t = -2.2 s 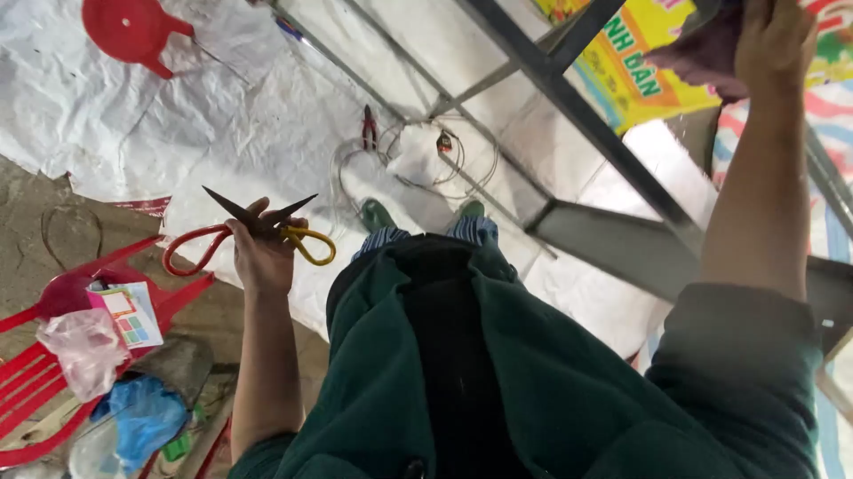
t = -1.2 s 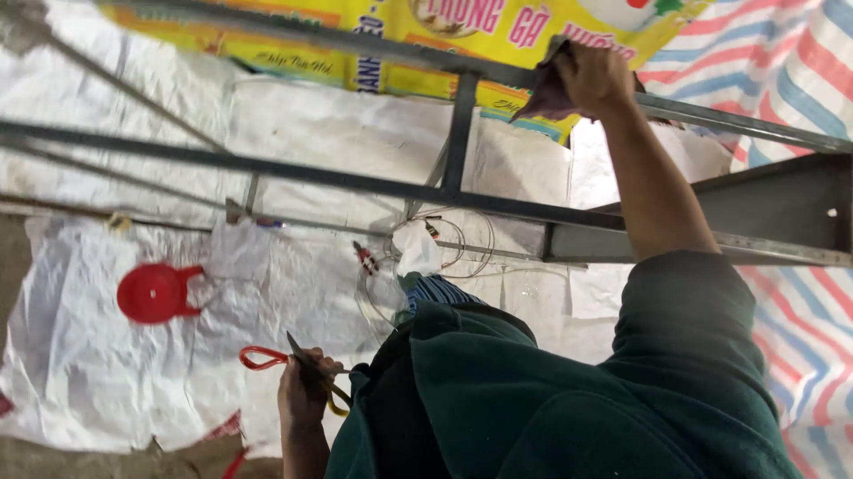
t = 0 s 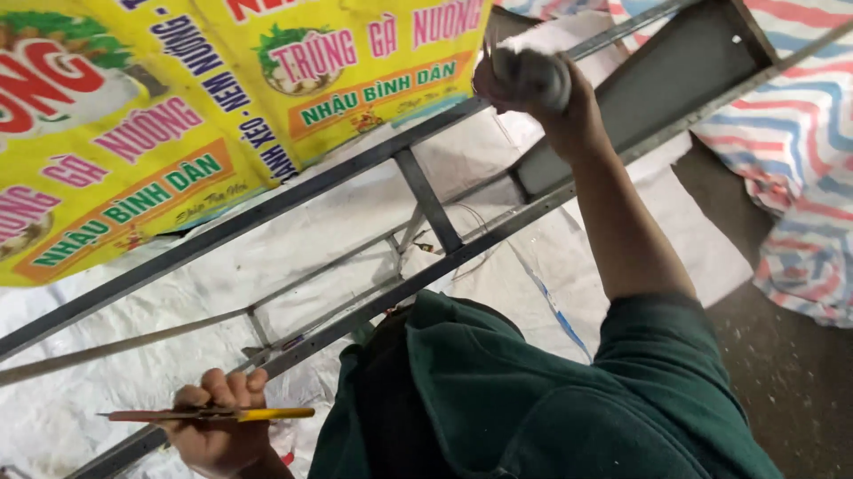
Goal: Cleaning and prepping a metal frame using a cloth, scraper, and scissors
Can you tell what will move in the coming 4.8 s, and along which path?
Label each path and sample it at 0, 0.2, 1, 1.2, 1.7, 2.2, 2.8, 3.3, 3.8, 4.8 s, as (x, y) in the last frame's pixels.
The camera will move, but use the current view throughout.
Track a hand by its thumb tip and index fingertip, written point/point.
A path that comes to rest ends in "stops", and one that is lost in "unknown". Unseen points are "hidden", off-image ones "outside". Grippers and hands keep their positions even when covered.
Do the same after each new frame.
scissors with red and yellow handles: (213, 415) (237, 373) (346, 267) (346, 218) (388, 176) (378, 168) (458, 213) (523, 150) (506, 139) (388, 205)
purple cloth: (526, 80) (498, 225) (493, 260) (494, 257) (490, 246) stops
left hand: (169, 408)/(206, 410) (198, 373)/(225, 363) (354, 245)/(366, 246) (354, 189)/(364, 206) (412, 151)/(397, 162) (389, 137)/(382, 150) (475, 198)/(458, 208) (425, 273)/(403, 239) (116, 402)/(93, 403) (104, 405)/(92, 406)
right hand: (531, 93)/(525, 89) (503, 235)/(498, 218) (484, 269)/(475, 266) (500, 239)/(495, 234) (505, 218)/(506, 219) (504, 213)/(504, 214) (460, 230)/(479, 183) (499, 159)/(484, 137) (475, 125)/(479, 119) (364, 193)/(357, 197)

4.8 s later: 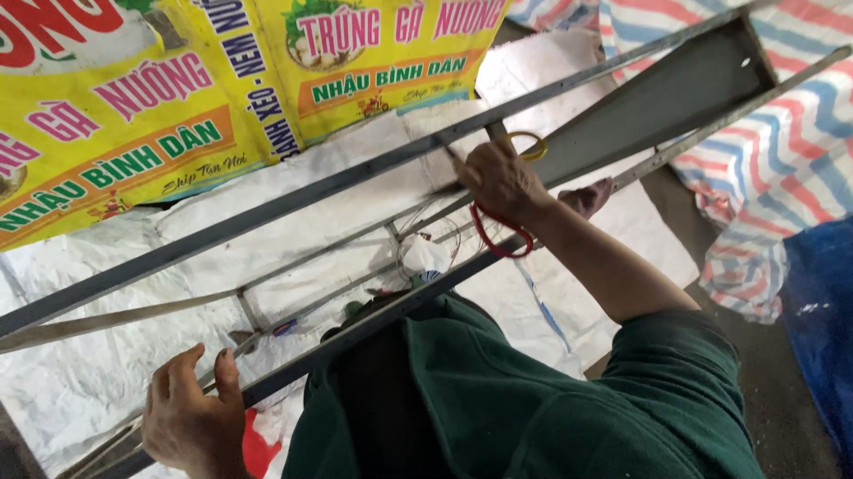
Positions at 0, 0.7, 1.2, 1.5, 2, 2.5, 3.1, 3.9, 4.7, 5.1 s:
scissors with red and yellow handles: (496, 173) (500, 185) (506, 153) (510, 107) (492, 100) (498, 101) (482, 98) (486, 96) (513, 114) (451, 144)
right hand: (472, 160)/(467, 163) (470, 170)/(476, 162) (481, 157)/(486, 154) (477, 113)/(492, 137) (469, 113)/(480, 126) (475, 115)/(485, 127) (473, 120)/(471, 109) (469, 111)/(465, 94) (480, 107)/(486, 133) (418, 150)/(415, 157)

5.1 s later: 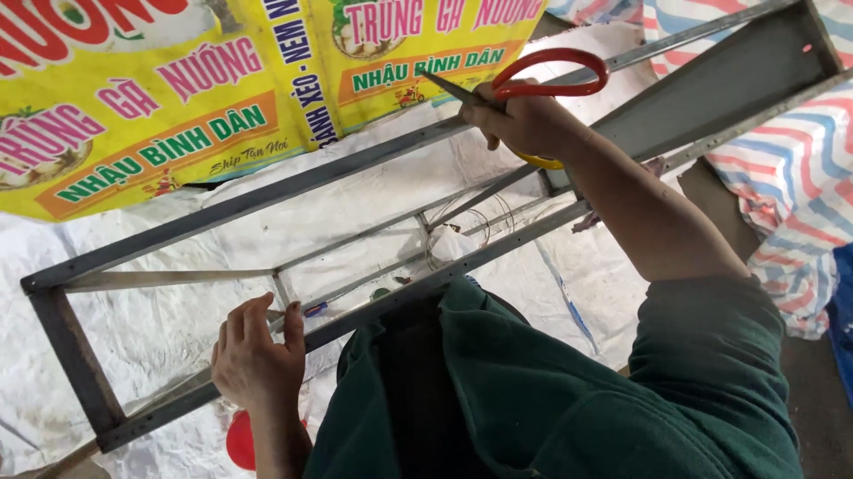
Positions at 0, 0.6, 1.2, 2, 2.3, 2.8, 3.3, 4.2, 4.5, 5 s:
scissors with red and yellow handles: (504, 104) (467, 105) (454, 99) (446, 101) (470, 91) (593, 77) (617, 142) (616, 130) (632, 120) (614, 128)
right hand: (471, 108)/(467, 118) (441, 122)/(442, 113) (436, 119)/(437, 104) (429, 119)/(447, 119) (440, 94)/(447, 113) (571, 87)/(565, 78) (591, 124)/(589, 120) (583, 129)/(577, 126) (595, 129)/(589, 127) (582, 128)/(577, 127)

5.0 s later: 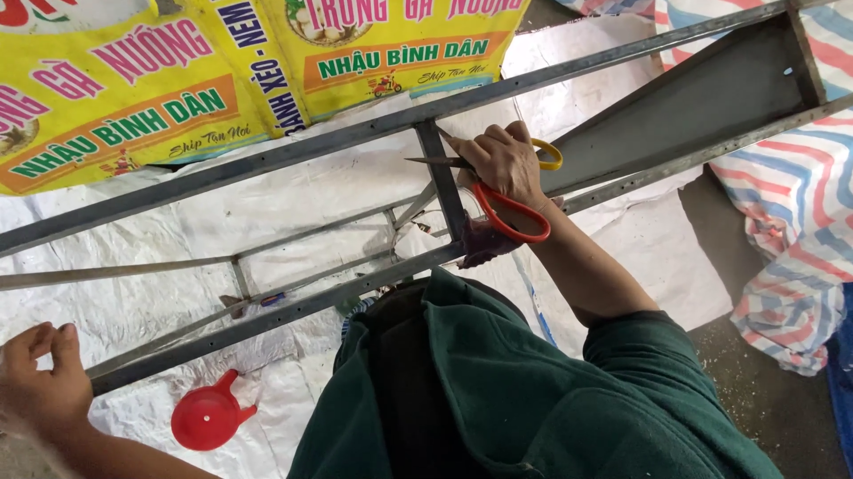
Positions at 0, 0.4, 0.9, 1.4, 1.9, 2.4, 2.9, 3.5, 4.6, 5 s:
right hand: (448, 170)/(448, 167) (453, 168)/(451, 165) (451, 165)/(450, 163) (456, 161)/(455, 160) (455, 164)/(453, 164) (458, 163)/(455, 163) (456, 160)/(453, 160) (464, 162)/(459, 162) stops

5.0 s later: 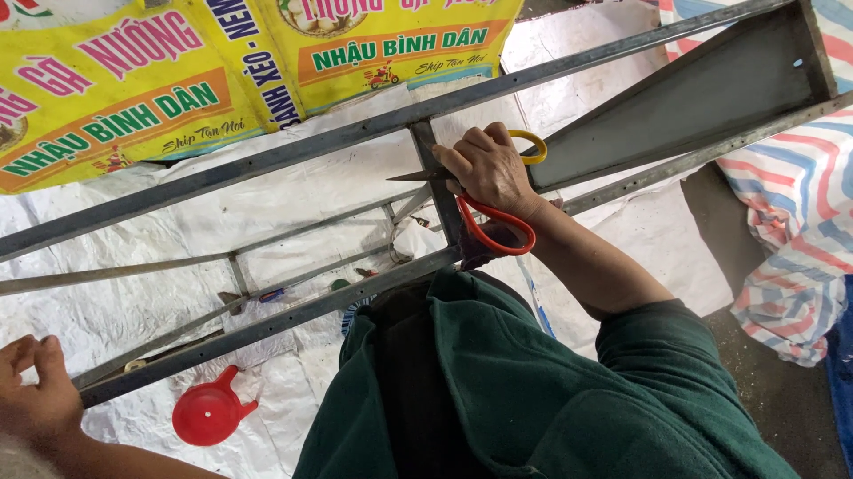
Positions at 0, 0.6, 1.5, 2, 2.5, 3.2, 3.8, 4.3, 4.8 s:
scissors with red and yellow handles: (469, 181) (474, 178) (496, 149) (472, 182) (494, 140) (492, 176) (478, 186) (502, 146) (480, 187)
right hand: (456, 159)/(451, 159) (460, 160)/(454, 160) (464, 155)/(459, 157) (463, 156)/(457, 158) (466, 140)/(462, 144) (456, 160)/(451, 154) (448, 189)/(454, 165) (468, 146)/(464, 146) (449, 176)/(451, 163)

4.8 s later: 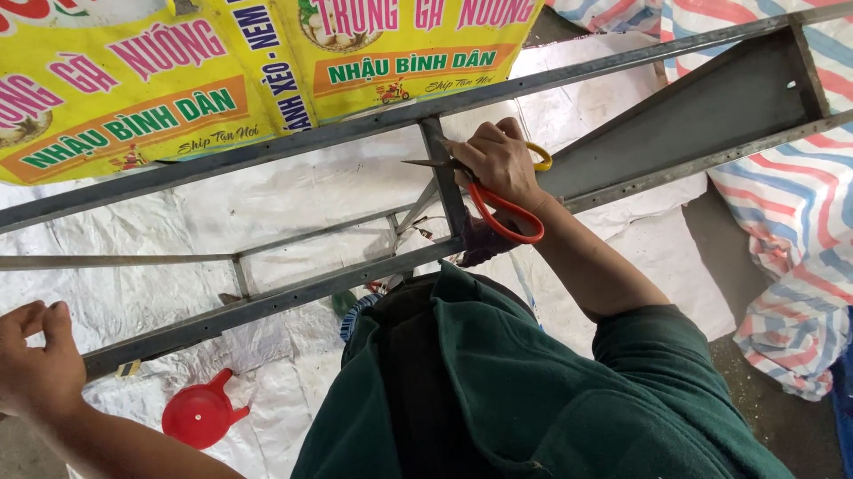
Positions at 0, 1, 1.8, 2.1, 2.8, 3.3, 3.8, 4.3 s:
scissors with red and yellow handles: (480, 173) (456, 66) (462, 66) (463, 59) (465, 60) (480, 58) (499, 161) (485, 70)
left hand: (59, 306)/(42, 306) (64, 305)/(53, 307) stops
right hand: (451, 160)/(453, 150) (452, 93)/(448, 84) (454, 92)/(451, 85) (456, 84)/(451, 71) (453, 86)/(450, 79) (463, 82)/(461, 77) (464, 134)/(470, 141) (461, 106)/(470, 101)

